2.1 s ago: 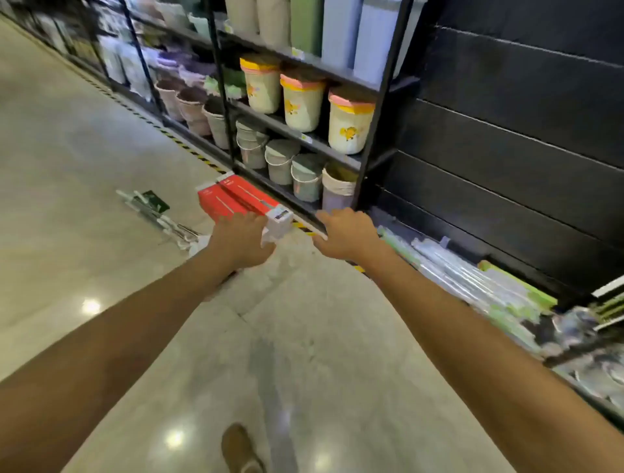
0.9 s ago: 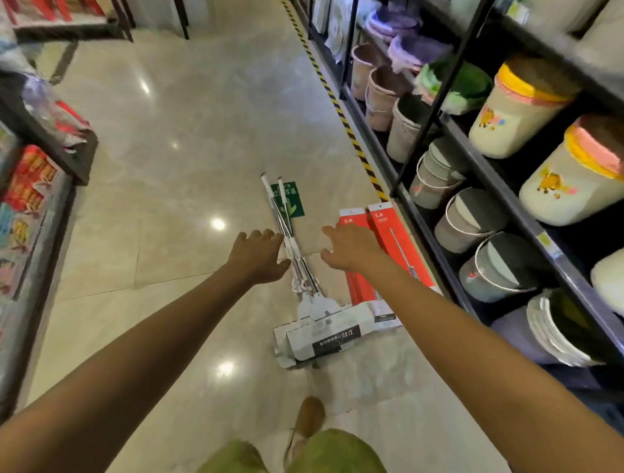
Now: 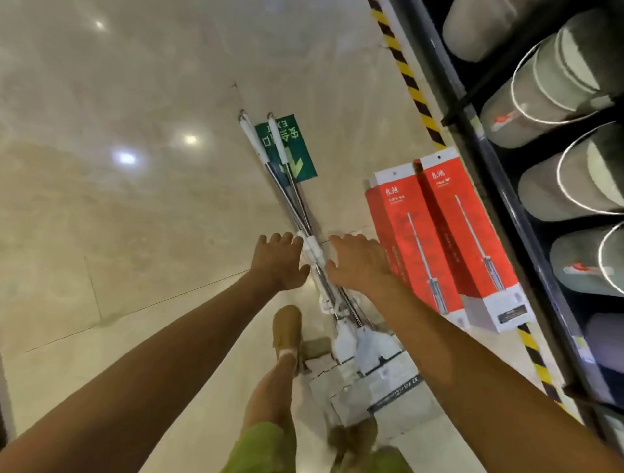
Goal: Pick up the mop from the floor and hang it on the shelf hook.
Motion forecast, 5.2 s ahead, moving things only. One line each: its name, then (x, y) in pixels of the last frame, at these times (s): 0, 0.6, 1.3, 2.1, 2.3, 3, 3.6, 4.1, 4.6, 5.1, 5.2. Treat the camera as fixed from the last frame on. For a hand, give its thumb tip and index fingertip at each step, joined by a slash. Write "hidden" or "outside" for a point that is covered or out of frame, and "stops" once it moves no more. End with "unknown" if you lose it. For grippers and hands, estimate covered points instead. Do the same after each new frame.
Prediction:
white sponge mop with steel pole: (315, 251) (315, 251) (325, 245) (494, 295) outside hidden hidden hidden hidden hidden hidden
left hand: (309, 264)/(297, 236) (303, 247)/(296, 232) (318, 222)/(318, 224) (558, 293)/(563, 282) outside unknown
right hand: (327, 256)/(331, 233) (314, 249)/(322, 239) (321, 243)/(323, 243) (520, 310)/(496, 301) outside unknown

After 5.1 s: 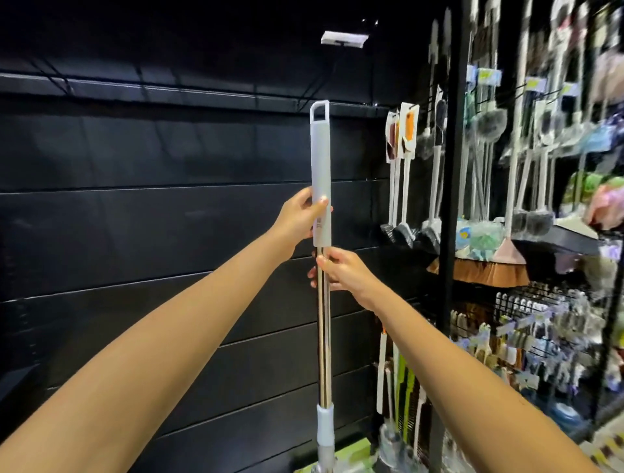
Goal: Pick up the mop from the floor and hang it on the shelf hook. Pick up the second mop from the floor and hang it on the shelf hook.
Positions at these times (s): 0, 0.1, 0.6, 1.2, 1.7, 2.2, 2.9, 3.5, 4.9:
white sponge mop with steel pole: (325, 385) (337, 354) (364, 268) (347, 243) (335, 242) (329, 243) (316, 241) (315, 243) (362, 265)
left hand: (328, 198)/(321, 190) (337, 186)/(328, 180) (349, 135)/(342, 133) (342, 117)/(336, 116) (332, 124)/(325, 120) (319, 154)/(314, 144) (309, 162)/(304, 152) (306, 167)/(302, 158) (312, 446)/(275, 422)
right hand: (315, 257)/(310, 259) (325, 240)/(322, 241) (344, 176)/(338, 176) (339, 154)/(335, 156) (329, 158)/(324, 159) (319, 163)/(311, 168) (309, 173)/(305, 176) (309, 178)/(307, 178) (331, 414)/(314, 396)

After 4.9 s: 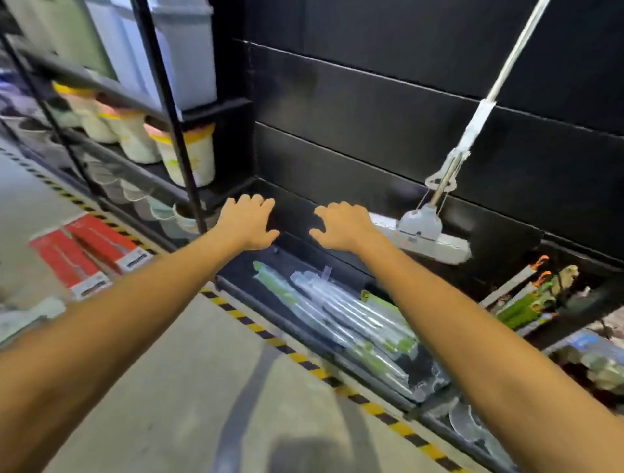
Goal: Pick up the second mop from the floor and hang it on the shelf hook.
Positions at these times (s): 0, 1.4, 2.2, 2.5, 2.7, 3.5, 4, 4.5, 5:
left hand: (279, 231)/(271, 198) outside outside outside outside outside outside outside outside
right hand: (311, 228)/(319, 212) outside outside outside outside outside outside outside outside

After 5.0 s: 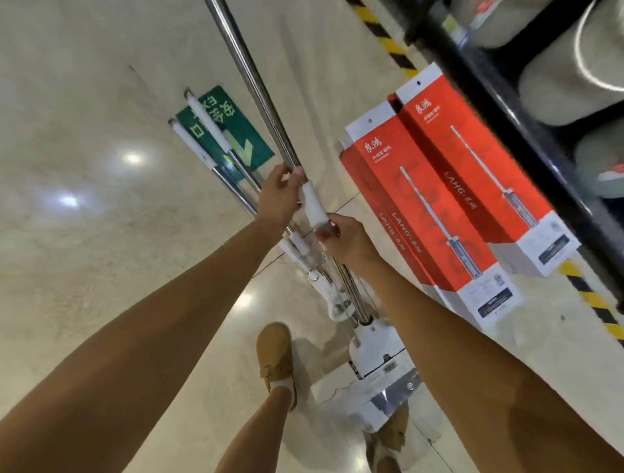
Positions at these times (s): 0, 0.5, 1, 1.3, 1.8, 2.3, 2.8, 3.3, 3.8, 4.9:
white sponge mop with steel pole: (313, 205) outside hidden hidden hidden hidden hidden hidden hidden hidden
right hand: (317, 233)/(316, 232) outside unknown

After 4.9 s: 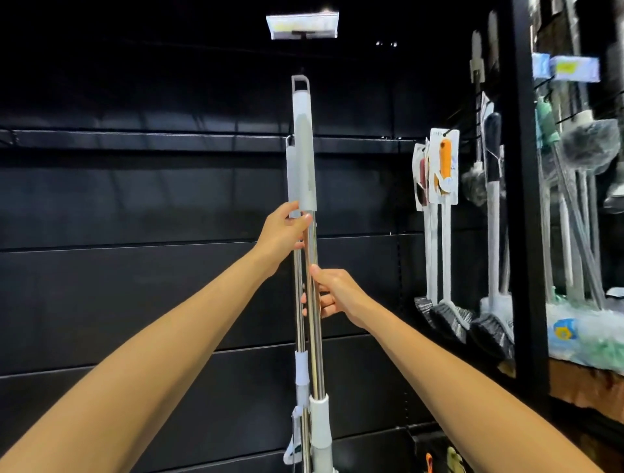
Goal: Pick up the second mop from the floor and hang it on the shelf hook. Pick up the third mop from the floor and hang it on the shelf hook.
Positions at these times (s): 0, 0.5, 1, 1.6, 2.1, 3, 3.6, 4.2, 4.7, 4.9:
white sponge mop with steel pole: (318, 390) (326, 386) (320, 381) (312, 379) (304, 363) (302, 362) (308, 361) (308, 361) (308, 361) hidden
left hand: (309, 215)/(301, 200) (320, 213)/(313, 195) (313, 203)/(304, 188) (304, 216)/(296, 202) (299, 224)/(294, 211) (281, 237)/(273, 228) (254, 391)/(240, 355) outside unknown
right hand: (309, 266)/(301, 286) (321, 236)/(306, 250) (315, 226)/(300, 243) (306, 236)/(295, 248) (301, 241)/(293, 251) (298, 255)/(302, 263) (278, 394)/(290, 372) outside unknown

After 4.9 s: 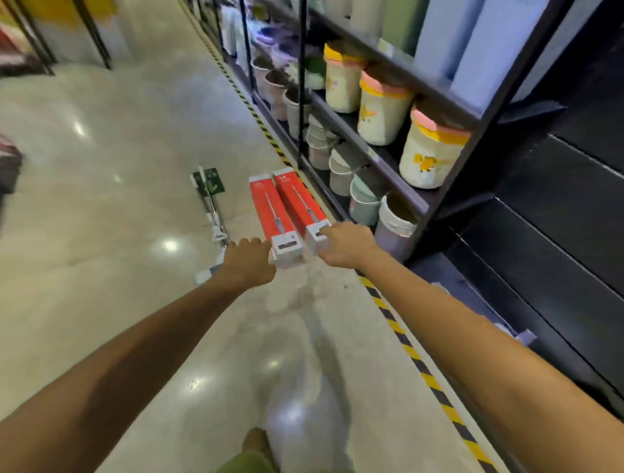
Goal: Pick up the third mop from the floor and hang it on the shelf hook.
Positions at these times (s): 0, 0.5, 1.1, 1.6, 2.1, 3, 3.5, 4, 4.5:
white sponge mop with black label: (215, 216) (215, 216) (215, 216) (215, 216) (215, 216) (207, 216) (207, 199) (216, 169) (219, 125)
left hand: (274, 265)/(268, 246) (185, 202)/(182, 193) (166, 153)/(162, 151) (155, 149)/(156, 146) (183, 203)/(184, 201) (197, 215)/(196, 214) (200, 175)/(203, 176) (208, 138)/(211, 138) (208, 79)/(212, 81)
right hand: (319, 246)/(321, 231) (209, 183)/(216, 178) (186, 139)/(189, 139) (169, 143)/(174, 143) (194, 199)/(199, 199) (204, 222)/(211, 219) (207, 199)/(207, 206) (217, 171)/(216, 174) (219, 122)/(217, 127)

